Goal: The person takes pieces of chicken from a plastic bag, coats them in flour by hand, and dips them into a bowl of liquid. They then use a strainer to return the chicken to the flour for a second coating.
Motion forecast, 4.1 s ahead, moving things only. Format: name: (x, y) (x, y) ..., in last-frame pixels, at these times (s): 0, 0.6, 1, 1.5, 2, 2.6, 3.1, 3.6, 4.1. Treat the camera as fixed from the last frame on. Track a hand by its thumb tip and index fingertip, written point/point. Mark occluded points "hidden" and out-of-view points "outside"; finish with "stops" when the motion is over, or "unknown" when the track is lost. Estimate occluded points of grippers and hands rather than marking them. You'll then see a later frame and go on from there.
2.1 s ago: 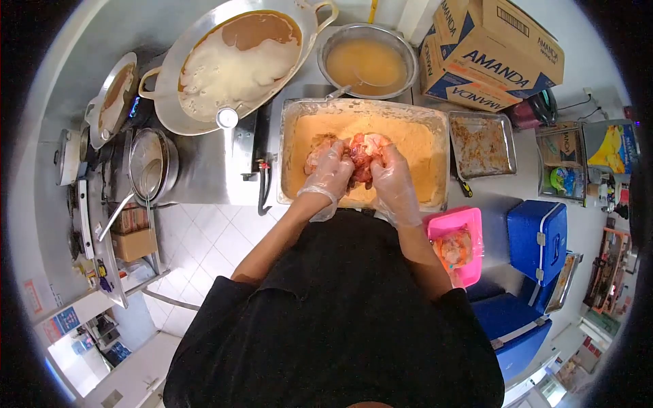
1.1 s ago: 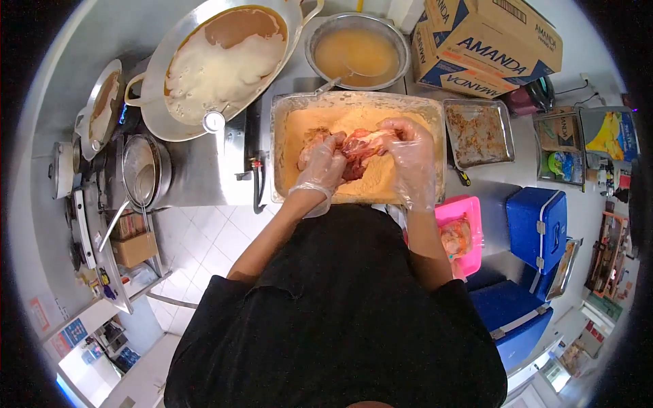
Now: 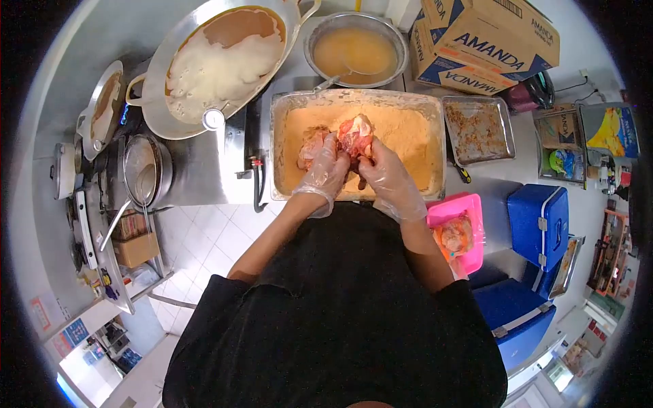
raw chicken piece: (355, 139) (350, 130) (345, 132) (343, 124) (348, 132) (349, 146) (335, 144) stops
left hand: (344, 150)/(343, 141) (351, 151)/(354, 145) (353, 137)/(341, 119) (347, 131)/(338, 104) (349, 124)/(352, 102) (364, 128)/(366, 120) (355, 148)/(350, 133) (372, 152)/(372, 138) (362, 155)/(361, 143)
right hand: (363, 155)/(358, 146) (361, 148)/(360, 132) (364, 149)/(363, 130) (356, 142)/(357, 128) (375, 124)/(361, 127) (408, 156)/(398, 149) (471, 288)/(470, 287) (444, 271)/(451, 266) (455, 256)/(454, 256)

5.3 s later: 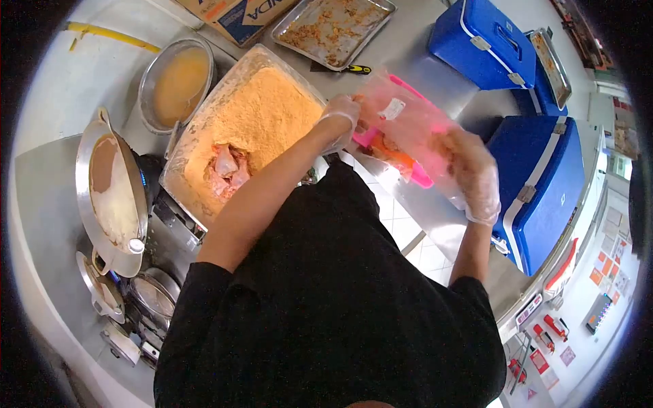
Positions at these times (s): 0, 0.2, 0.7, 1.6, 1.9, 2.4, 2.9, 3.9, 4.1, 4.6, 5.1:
red raw chicken piece: (456, 151) (490, 138) (373, 110) (205, 175) (185, 207) (199, 231) (208, 225) (206, 178) (206, 177) stops
small scrap of chicken skin: hidden hidden hidden (197, 147) (249, 109) (245, 127) (246, 120) (259, 103) stops
left hand: (365, 97)/(362, 104) (365, 107)/(363, 106) (351, 126)/(345, 117) (187, 189)/(182, 185) (174, 216)/(173, 213) (186, 233)/(186, 232) (189, 238)/(188, 234) (184, 199)/(184, 193) (184, 195)/(183, 188) (201, 187)/(177, 182) (195, 192)/(172, 184)
right hand: (449, 154)/(444, 136) (498, 142)/(508, 134) (373, 115)/(374, 95) (176, 163)/(168, 157) (222, 118)/(217, 115) (236, 133)/(242, 126) (220, 120)/(215, 116) (183, 196)/(186, 193) (176, 195)/(181, 191) (170, 205)/(174, 194) (170, 198)/(183, 198)

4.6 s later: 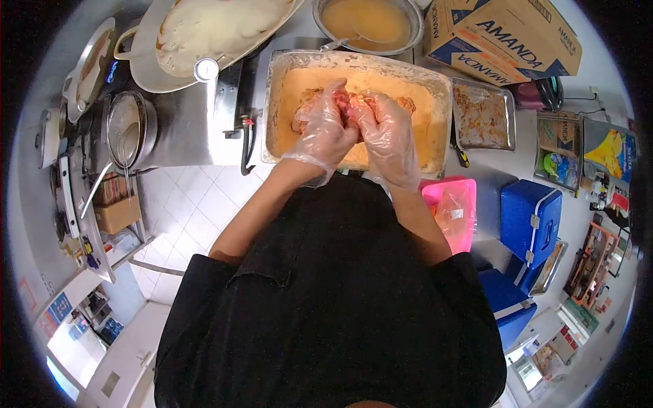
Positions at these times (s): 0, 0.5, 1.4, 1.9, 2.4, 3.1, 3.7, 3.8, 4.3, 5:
raw chicken piece: (337, 107) (337, 107) (337, 107) (337, 107) (337, 107) (341, 92) hidden hidden hidden hidden
red raw chicken piece: (349, 107) (349, 103) (356, 103) (355, 103) (371, 89) (371, 89) (369, 85) (369, 84) (371, 89) (371, 89)
pale raw chicken piece: (336, 132) (336, 132) (336, 132) (336, 132) (336, 132) (355, 108) hidden hidden hidden hidden
left hand: (354, 115)/(340, 84) (358, 115)/(348, 83) (348, 105)/(355, 80) (355, 101)/(350, 85) (301, 140)/(297, 138) (349, 121)/(359, 125) (324, 96)/(320, 90) (318, 105)/(311, 99) (371, 121)/(362, 136) (320, 98)/(299, 100)
right hand: (360, 103)/(362, 98) (357, 97)/(355, 107) (385, 80)/(363, 81) (409, 100)/(397, 102) (380, 117)/(389, 110) (377, 111)/(366, 118) (363, 91)/(370, 87) (378, 97)/(380, 92) (364, 128)/(366, 125) (408, 102)/(414, 104)

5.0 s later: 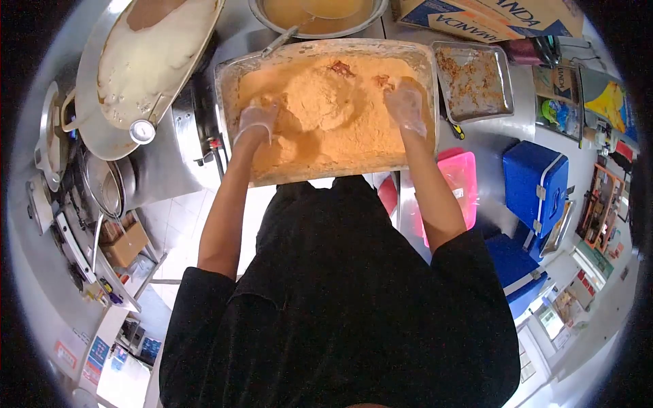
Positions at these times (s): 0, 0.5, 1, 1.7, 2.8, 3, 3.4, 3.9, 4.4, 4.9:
left hand: (282, 100)/(262, 105) (290, 77)/(289, 96) (281, 105)/(267, 110) (281, 101)/(266, 109) (290, 110)/(289, 102) (286, 119)/(277, 123) (296, 111)/(292, 104) (290, 95)/(287, 96) (295, 78)/(284, 69) (314, 102)/(295, 99)
right hand: (384, 83)/(391, 83) (314, 72)/(323, 72) (354, 119)/(363, 108) (365, 112)/(374, 96) (338, 112)/(340, 101) (353, 122)/(354, 106) (354, 102)/(348, 94) (334, 106)/(332, 90) (320, 71)/(332, 68) (324, 94)/(339, 93)

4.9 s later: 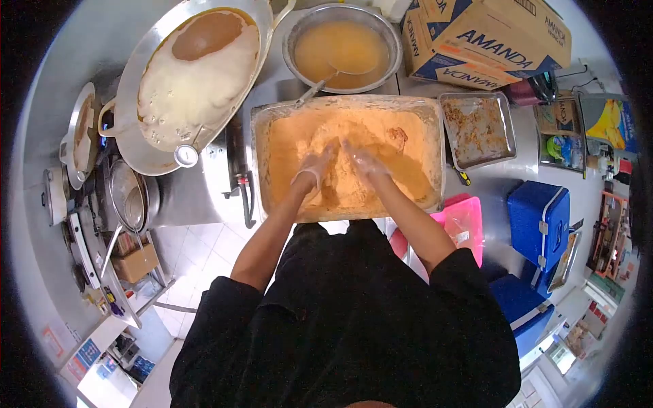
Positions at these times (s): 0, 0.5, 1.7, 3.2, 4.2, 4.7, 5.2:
left hand: (336, 151)/(319, 148) (320, 163)/(306, 152) (303, 143)/(302, 131) (301, 155)/(284, 149) (306, 131)/(306, 128) (317, 153)/(304, 148) (300, 154)/(293, 149)
right hand: (345, 144)/(358, 144) (379, 165)/(383, 157) (364, 151)/(361, 137) (393, 155)/(390, 145) (349, 138)/(339, 124) (339, 164)/(340, 156) (367, 151)/(370, 140)

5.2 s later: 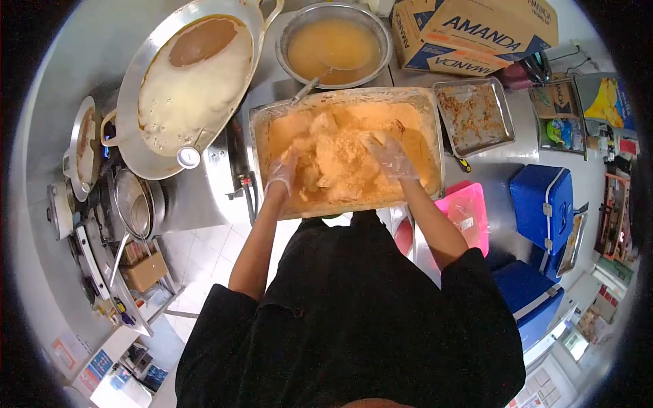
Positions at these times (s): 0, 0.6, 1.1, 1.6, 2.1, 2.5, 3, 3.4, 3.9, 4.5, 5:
flour-coated chicken piece: hidden hidden hidden (371, 152) (362, 149) (365, 151) (338, 153) (338, 153) (343, 53) stops
left hand: (301, 150)/(294, 147) (320, 148)/(308, 142) (337, 147)/(330, 143) (304, 164)/(292, 162) (310, 180)/(305, 174) (300, 169)/(292, 165) (320, 141)/(309, 145) (305, 139)/(318, 145) (284, 171)/(291, 173) (326, 175)/(317, 171) (316, 174)/(308, 163)
right hand: (366, 143)/(369, 132) (370, 146)/(371, 134) (348, 140)/(348, 144) (374, 153)/(377, 151) (357, 147)/(364, 139) (370, 150)/(373, 142) (339, 163)/(334, 142) (342, 148)/(341, 136) (350, 46)/(355, 42) (357, 178)/(356, 167) (355, 185)/(350, 165)

